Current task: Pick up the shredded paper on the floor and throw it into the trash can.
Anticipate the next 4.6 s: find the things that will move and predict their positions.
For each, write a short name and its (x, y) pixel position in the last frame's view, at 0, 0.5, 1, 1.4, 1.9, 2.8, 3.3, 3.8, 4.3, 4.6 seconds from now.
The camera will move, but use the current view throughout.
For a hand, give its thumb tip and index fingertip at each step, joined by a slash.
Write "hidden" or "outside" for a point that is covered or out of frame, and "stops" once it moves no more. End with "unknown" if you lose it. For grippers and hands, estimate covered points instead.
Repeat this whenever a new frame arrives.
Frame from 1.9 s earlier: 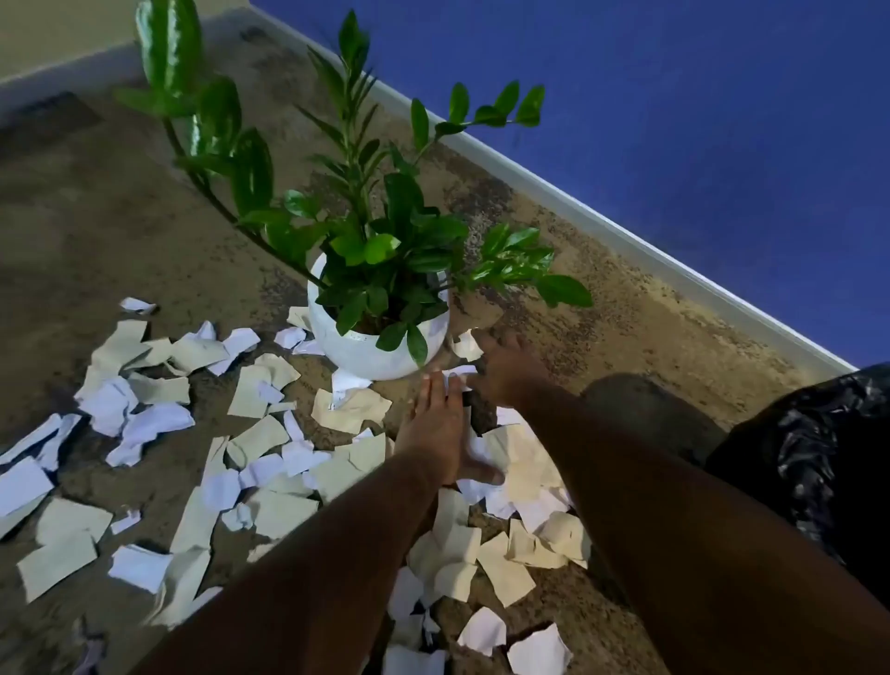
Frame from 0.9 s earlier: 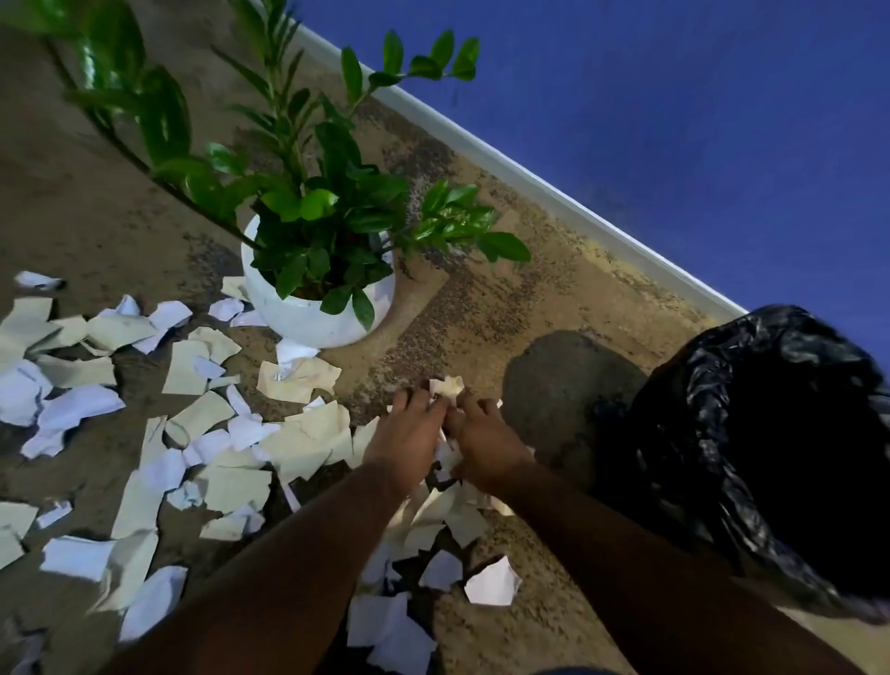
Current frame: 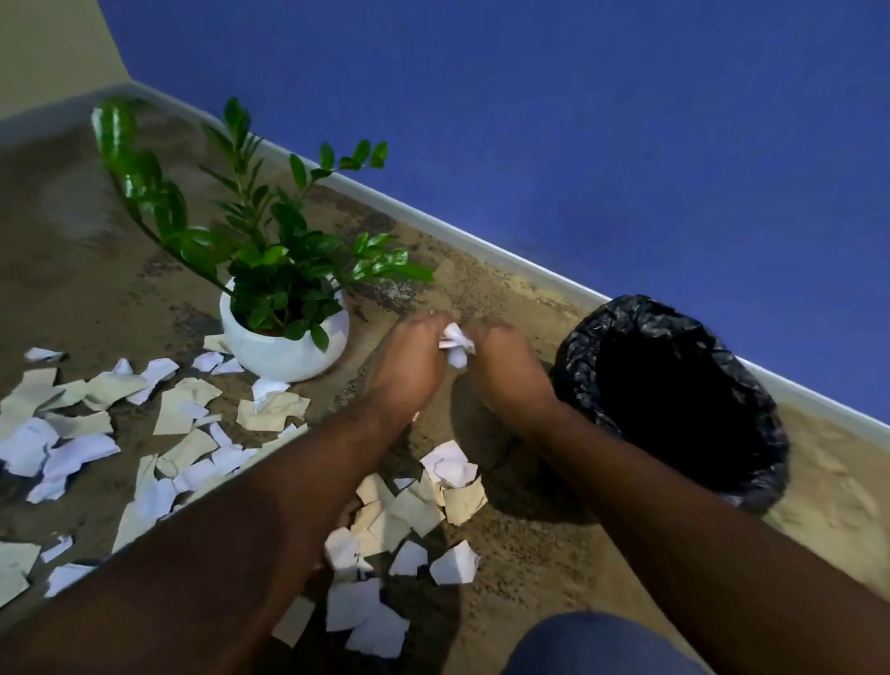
bunch of torn paper scraps: (456, 344) (668, 325) (644, 421) hidden hidden hidden hidden hidden hidden hidden
bunch of torn paper scraps: (424, 498) (424, 498) (424, 498) (424, 498) (408, 506) (401, 510) (422, 484) (490, 354) (685, 344) (689, 377)
left hand: (438, 349)/(446, 341) (651, 343)/(661, 326) (656, 358)/(648, 309) (498, 374)/(500, 345) (409, 520)/(388, 432) (391, 512)/(398, 482) (404, 484)/(410, 479) (467, 364)/(477, 365) (652, 354)/(671, 346) (688, 410)/(696, 355)
right hand: (465, 361)/(458, 354) (673, 348)/(667, 341) (649, 414)/(672, 353) (538, 348)/(540, 320) (418, 532)/(430, 442) (389, 526)/(390, 487) (418, 493)/(411, 477) (506, 364)/(495, 346) (698, 359)/(697, 335) (702, 397)/(702, 352)

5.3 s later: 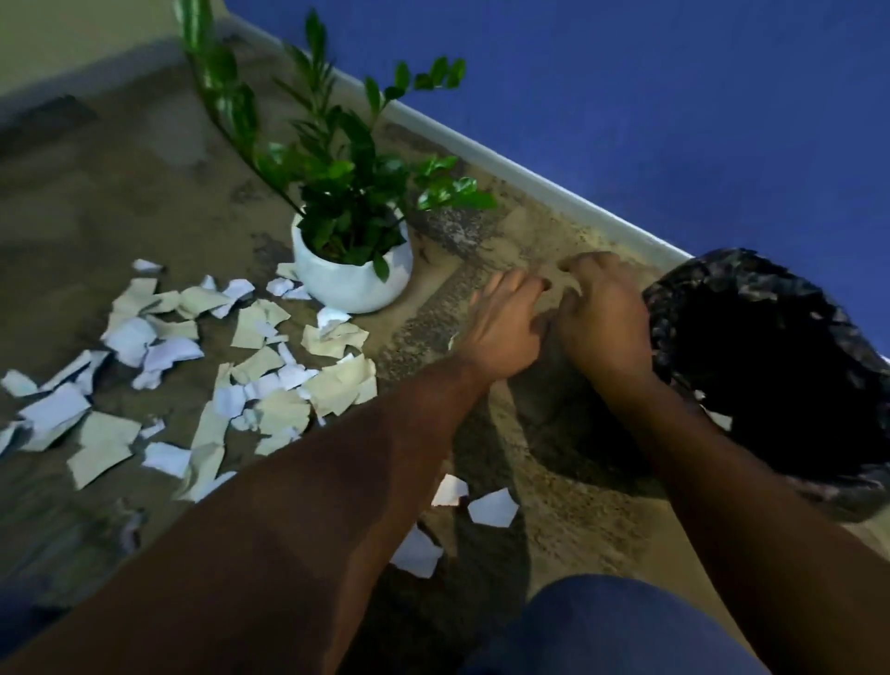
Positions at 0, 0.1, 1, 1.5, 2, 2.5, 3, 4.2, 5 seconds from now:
bunch of torn paper scraps: (338, 367) (338, 367) (334, 373) (330, 378) (343, 393) (415, 335) (694, 263) hidden hidden
bunch of white paper scraps: (445, 519) (445, 519) (445, 519) (445, 519) (445, 519) (445, 519) (445, 519) (445, 519) (426, 520)
left hand: (545, 315)/(548, 284) (482, 334)/(479, 300) (366, 378)/(347, 319) (335, 419)/(339, 349) (329, 399)/(341, 398) (400, 342)/(405, 339) (641, 263)/(656, 260) (684, 294)/(711, 241) (431, 575)/(420, 472)
right hand: (575, 299)/(565, 271) (510, 326)/(507, 297) (358, 403)/(370, 342) (337, 410)/(356, 353) (361, 401)/(351, 389) (419, 344)/(422, 344) (688, 269)/(687, 259) (728, 253)/(718, 261) (440, 537)/(443, 462)

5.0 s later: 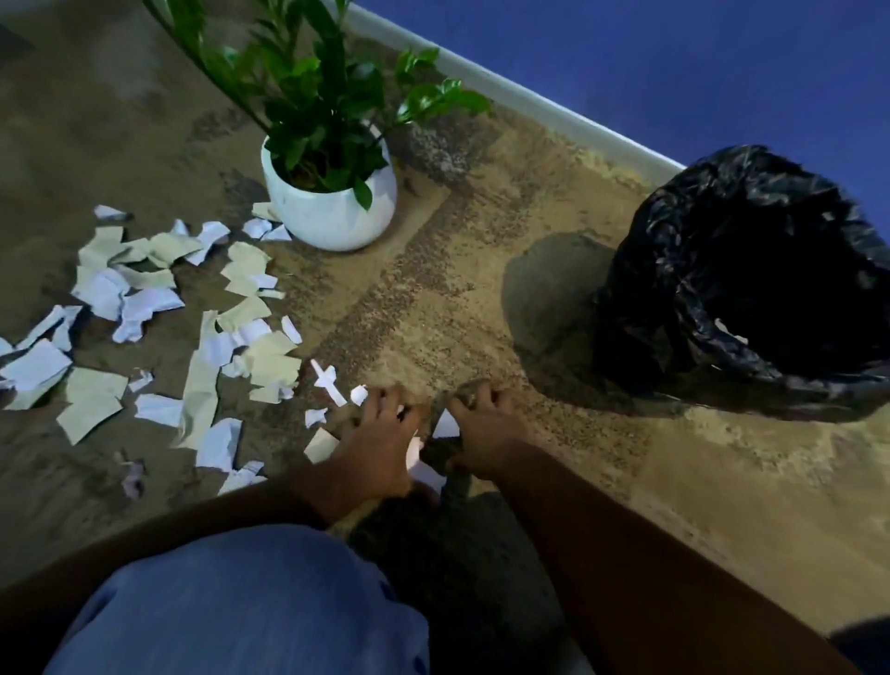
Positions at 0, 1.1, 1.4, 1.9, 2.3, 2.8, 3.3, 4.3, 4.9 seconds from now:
bunch of white paper scraps: (431, 452) (469, 303) (653, 124) (819, 222) (728, 316) hidden hidden hidden hidden
bunch of torn paper scraps: (234, 362) (234, 362) (234, 362) (234, 362) (234, 362) (234, 362) (232, 369) (234, 368) (265, 327)
left hand: (439, 500)/(423, 406) (464, 313)/(469, 306) (639, 128)/(626, 130) (815, 222)/(796, 197) (722, 178)/(711, 123) (306, 304)/(272, 250) (247, 459)/(177, 375) (239, 380)/(211, 353) (258, 341)/(259, 332)
right hand: (446, 466)/(445, 395) (492, 296)/(491, 300) (682, 128)/(680, 126) (844, 246)/(839, 244) (760, 185)/(751, 166) (334, 288)/(325, 247) (330, 400)/(240, 341) (240, 376)/(219, 351) (277, 320)/(267, 332)

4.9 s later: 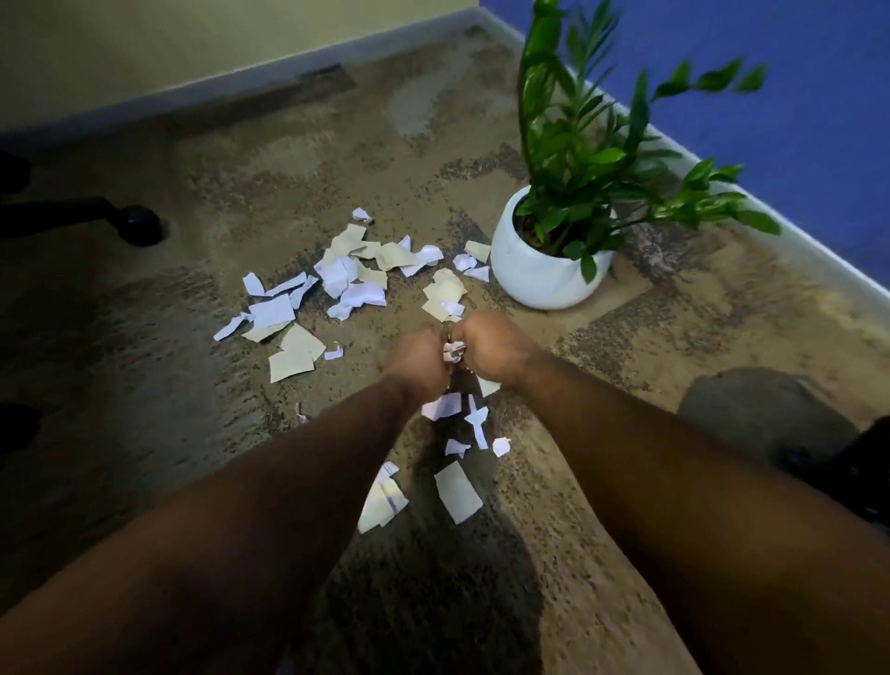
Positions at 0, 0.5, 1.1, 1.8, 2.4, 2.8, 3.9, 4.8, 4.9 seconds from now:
bunch of torn paper scraps: (453, 352) (732, 322) outside outside hidden hidden hidden hidden hidden
small bunch of paper scraps: (459, 484) (459, 484) (459, 484) (459, 484) (459, 484) (459, 484) (461, 464) (841, 354) outside
left hand: (446, 363)/(449, 355) (719, 330)/(699, 328) outside outside (509, 371)/(504, 344) (461, 479)/(452, 390) (442, 453)/(460, 449) (806, 338)/(816, 339) outside
right hand: (472, 352)/(458, 358) (739, 337)/(735, 340) outside outside (554, 383)/(548, 364) (494, 448)/(468, 398) (513, 435)/(508, 437) (850, 361)/(838, 364) outside

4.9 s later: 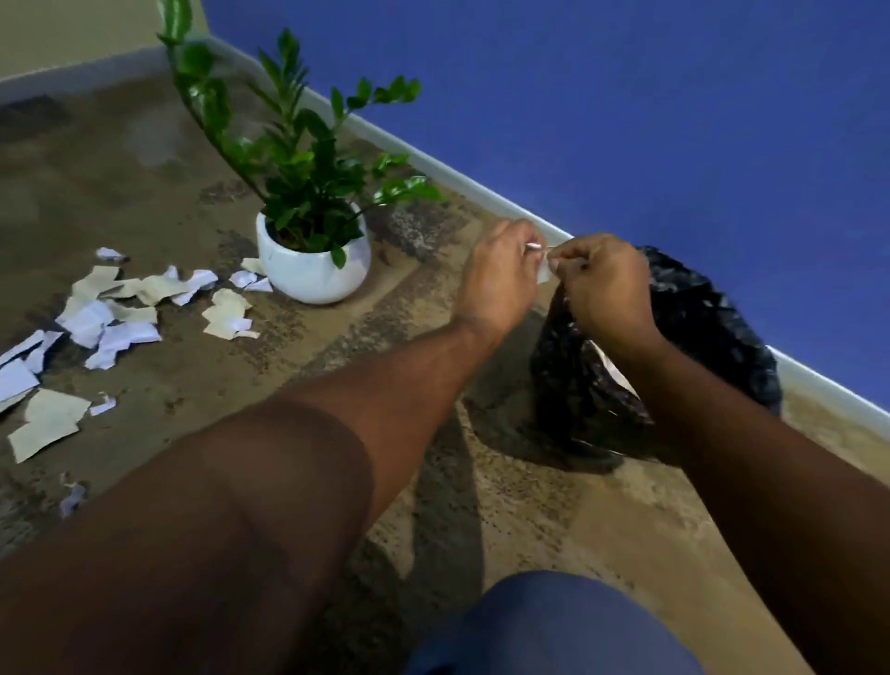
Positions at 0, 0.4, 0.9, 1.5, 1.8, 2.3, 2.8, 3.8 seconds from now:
small bunch of paper scraps: (542, 262) (658, 330) (624, 373) hidden hidden hidden hidden hidden
small bunch of cream paper scraps: (163, 526) (163, 526) (163, 526) (163, 526) (163, 526) (181, 520) (176, 501) (572, 281)
left hand: (528, 256)/(535, 254) (654, 321)/(668, 306) (597, 333)/(622, 293) (263, 405)/(275, 389) (195, 497)/(192, 480) (204, 524)/(202, 480) (190, 494)/(190, 480) (558, 276)/(571, 262)
right hand: (559, 261)/(551, 264) (679, 316)/(662, 315) (649, 316)/(640, 314) (304, 382)/(295, 374) (255, 421)/(246, 425) (257, 421)/(243, 424) (273, 426)/(248, 421) (599, 277)/(590, 265)

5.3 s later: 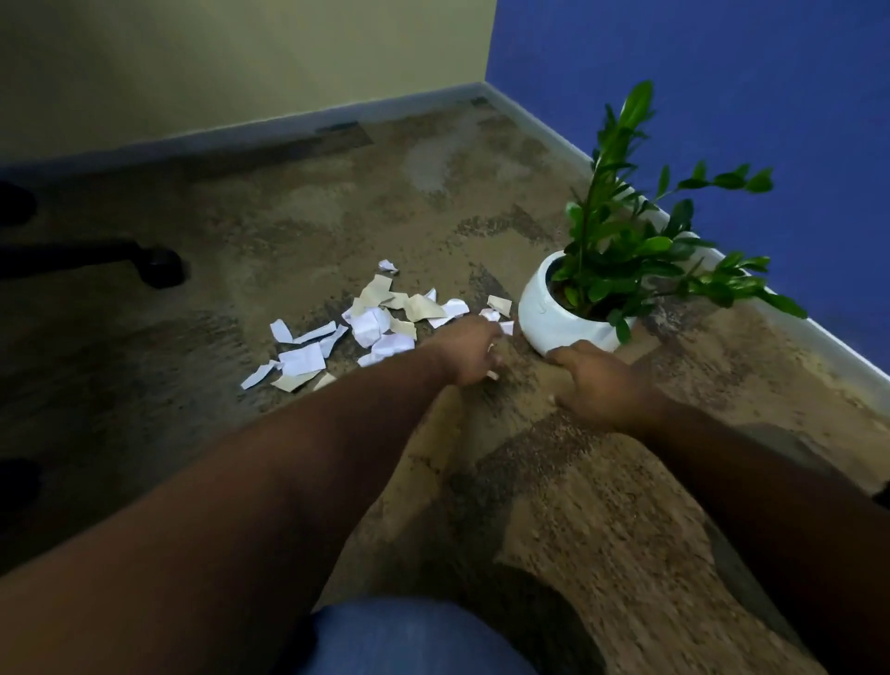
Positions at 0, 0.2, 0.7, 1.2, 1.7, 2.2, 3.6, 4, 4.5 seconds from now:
bunch of torn paper scraps: (378, 320) (378, 320) (388, 328) (396, 336) (422, 349) (465, 352) outside outside hidden
small bunch of cream paper scraps: (473, 349) (473, 349) (468, 344) (462, 350) (459, 373) (531, 358) outside outside hidden
left hand: (499, 357)/(502, 338) (461, 364)/(465, 336) (412, 354)/(392, 280) (405, 359)/(400, 315) (406, 351)/(411, 350) (472, 351)/(468, 344) outside outside (824, 418)/(828, 370)
right hand: (549, 395)/(544, 356) (513, 395)/(508, 358) (453, 367)/(468, 320) (454, 361)/(461, 334) (458, 365)/(462, 362) (538, 358)/(533, 346) outside outside (867, 416)/(854, 412)

